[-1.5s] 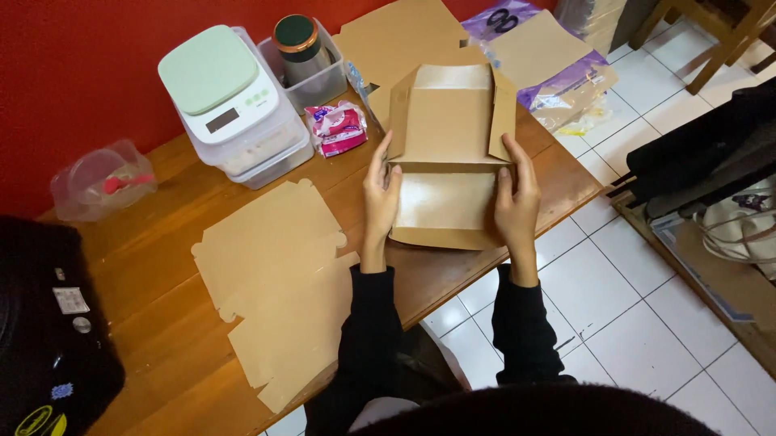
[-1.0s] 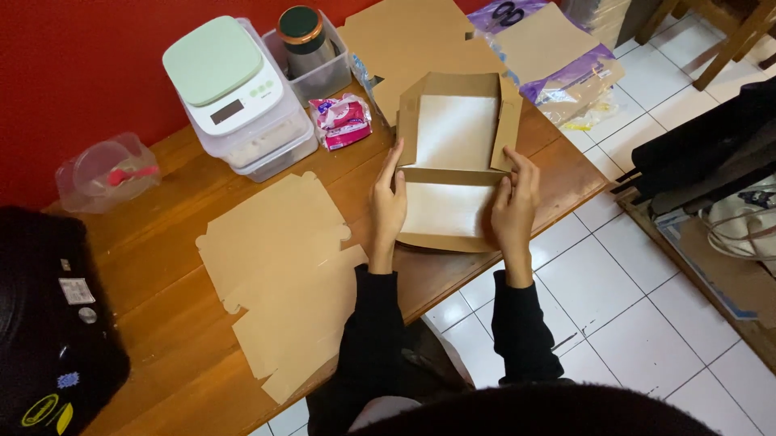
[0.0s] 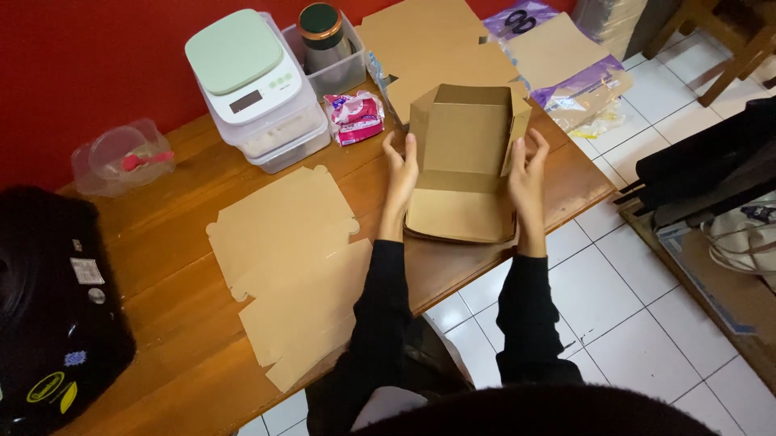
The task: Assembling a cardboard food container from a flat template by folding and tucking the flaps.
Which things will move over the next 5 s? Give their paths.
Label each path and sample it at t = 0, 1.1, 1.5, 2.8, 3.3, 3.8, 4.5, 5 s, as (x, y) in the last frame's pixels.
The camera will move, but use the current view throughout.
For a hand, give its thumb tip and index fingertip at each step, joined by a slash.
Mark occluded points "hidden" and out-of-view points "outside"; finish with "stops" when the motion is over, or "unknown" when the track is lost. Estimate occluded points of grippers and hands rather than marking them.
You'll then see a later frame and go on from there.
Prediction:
die-cut cardboard box template: (295, 274) (295, 274) (287, 266) (252, 296) (203, 345) (238, 337) (255, 305) (231, 315)
left hand: (410, 135)/(391, 132) (380, 186)/(353, 159) (324, 330)/(312, 301) (291, 325)/(289, 329) (245, 388)/(250, 385) outside/(263, 358) (261, 320)/(244, 312) (236, 328)/(201, 338)
right hand: (518, 140)/(532, 129) (527, 180)/(548, 152) (345, 320)/(336, 296) (328, 314)/(339, 297) (356, 284)/(338, 274) (362, 286)/(367, 288) (349, 281)/(359, 261) (339, 305)/(345, 275)

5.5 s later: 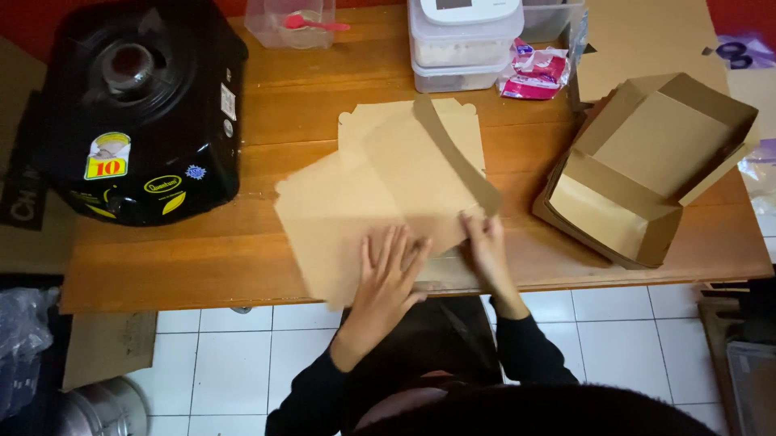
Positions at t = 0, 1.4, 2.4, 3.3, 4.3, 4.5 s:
die-cut cardboard box template: (386, 196) (408, 191) (406, 179) (412, 187) (392, 191) (392, 188)
left hand: (421, 296)/(431, 239) (391, 283)/(398, 259) (342, 260)/(348, 251) (364, 204)/(359, 204) (303, 186)/(302, 187) (334, 232)/(325, 193)
right hand: (466, 207)/(471, 200) (454, 274)/(444, 254) (468, 274)/(467, 218) (465, 208)/(480, 201) (446, 228)/(456, 225) (454, 216)/(462, 216)

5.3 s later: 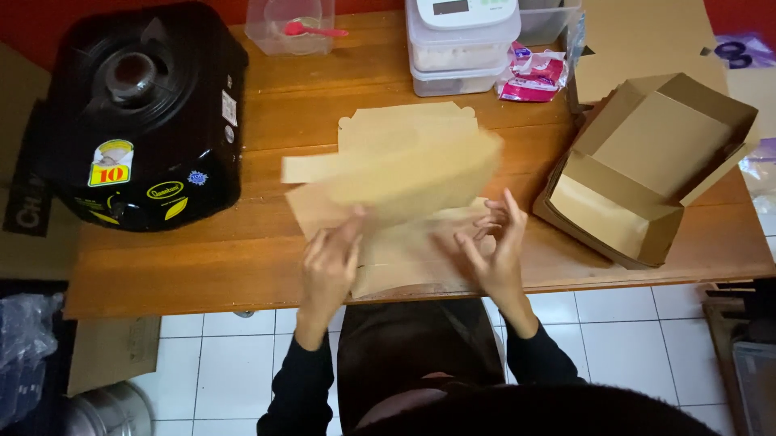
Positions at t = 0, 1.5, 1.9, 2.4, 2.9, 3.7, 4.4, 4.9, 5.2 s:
die-cut cardboard box template: (394, 179) (378, 211) (377, 210) (381, 219) (379, 210) (387, 208) (396, 200) (418, 183) (420, 178)
left hand: (360, 232)/(364, 214) (424, 275)/(413, 240) (424, 274)/(412, 242) (418, 281)/(409, 265) (414, 225)/(401, 206) (409, 281)/(403, 242) (388, 233)/(389, 220) (400, 254)/(393, 247) (390, 235)/(382, 225)
right hand: (461, 233)/(513, 192) (458, 225)/(477, 203) (457, 225)/(466, 197) (426, 288)/(433, 269) (431, 224)/(449, 199) (443, 231)/(467, 222) (409, 254)/(404, 232) (444, 233)/(448, 231) (423, 243)/(439, 240)

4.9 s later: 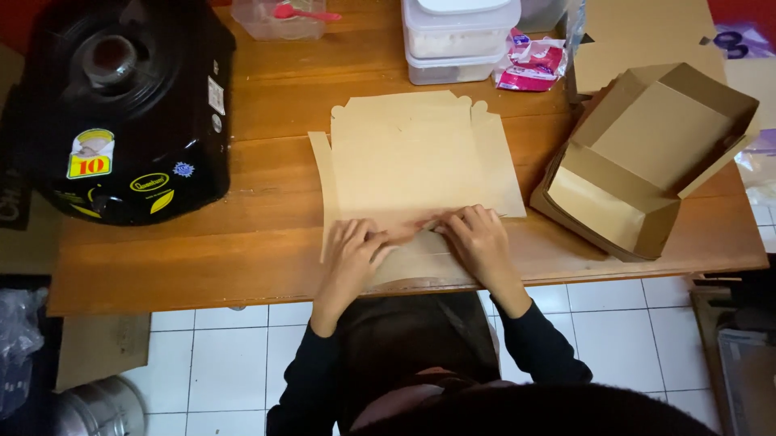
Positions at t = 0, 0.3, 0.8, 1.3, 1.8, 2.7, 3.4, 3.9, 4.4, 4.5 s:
die-cut cardboard box template: (415, 176) (416, 170) (415, 173) (413, 168) (385, 189) (369, 195) (367, 193) (368, 190) (400, 181) (404, 181)
left hand: (396, 248)/(389, 242) (386, 229)/(378, 219) (306, 256)/(323, 231) (326, 225)/(316, 224) (280, 237)/(230, 211) (418, 234)/(420, 236) (424, 230)/(419, 223) (405, 227)/(403, 201) (411, 256)/(399, 229) (414, 247)/(403, 227)
right hand: (441, 226)/(445, 225) (420, 237)/(437, 235) (393, 239)/(396, 235) (389, 243)/(394, 243) (385, 252)/(380, 262) (471, 244)/(466, 242) (461, 222)/(474, 191) (424, 241)/(424, 214) (466, 220)/(472, 216) (471, 221)/(476, 217)

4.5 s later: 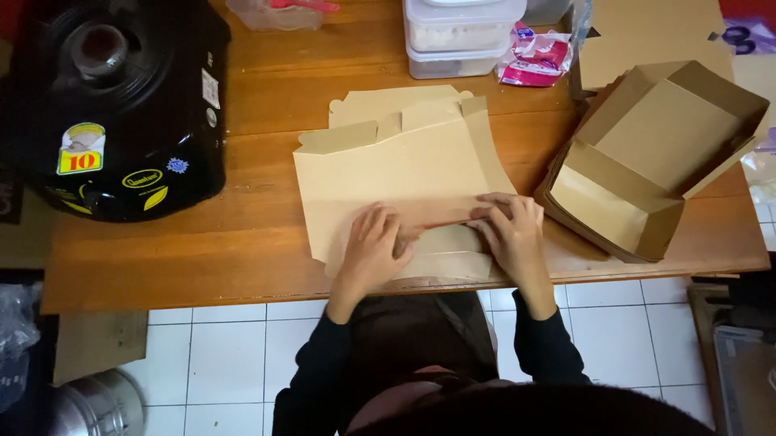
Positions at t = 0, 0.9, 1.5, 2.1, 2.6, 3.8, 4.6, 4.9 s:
die-cut cardboard box template: (403, 179) (411, 171) (413, 162) (415, 165) (409, 162) (409, 157) (403, 158) (402, 186)
left hand: (412, 247)/(401, 226) (379, 259)/(381, 234) (380, 211)/(364, 191) (352, 270)/(349, 243) (352, 265)/(339, 248) (337, 232)/(326, 222) (391, 242)/(371, 208) (386, 256)/(387, 243)
right hand: (470, 221)/(475, 218) (446, 223)/(450, 224) (379, 254)/(377, 228) (375, 247)/(375, 220) (355, 257)/(353, 224) (362, 243)/(364, 226) (394, 247)/(386, 235) (391, 272)/(398, 258)

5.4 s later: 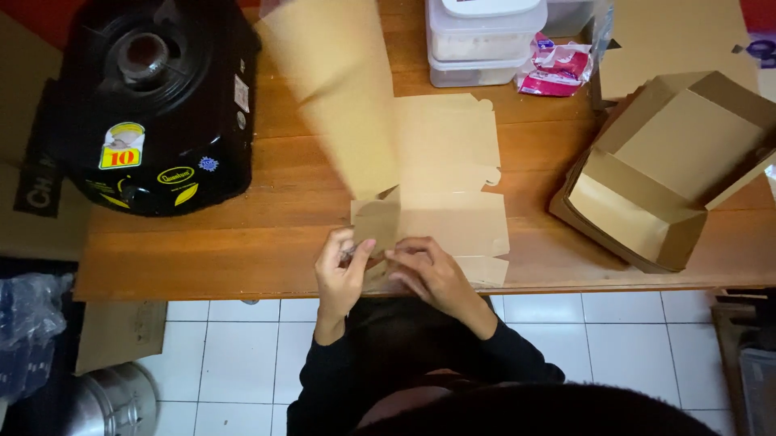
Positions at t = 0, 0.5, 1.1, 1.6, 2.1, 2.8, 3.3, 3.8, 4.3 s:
die-cut cardboard box template: (346, 115) (359, 151) (386, 158) (379, 154) (353, 173) (383, 171) (379, 169) (389, 177) (369, 200)
left hand: (369, 240)/(363, 241) (405, 224)/(393, 197) (411, 220)/(389, 189) (409, 220)/(401, 194) (423, 228)/(424, 230) (413, 248)/(413, 232) (418, 238)/(413, 213) (405, 248)/(401, 242) (419, 232)/(412, 179)
right hand: (393, 271)/(386, 252) (425, 237)/(444, 234) (430, 222)/(451, 237) (413, 224)/(439, 224) (426, 228)/(443, 232) (430, 207)/(449, 220) (438, 210)/(454, 213) (439, 236)/(460, 173) (448, 197)/(468, 163)

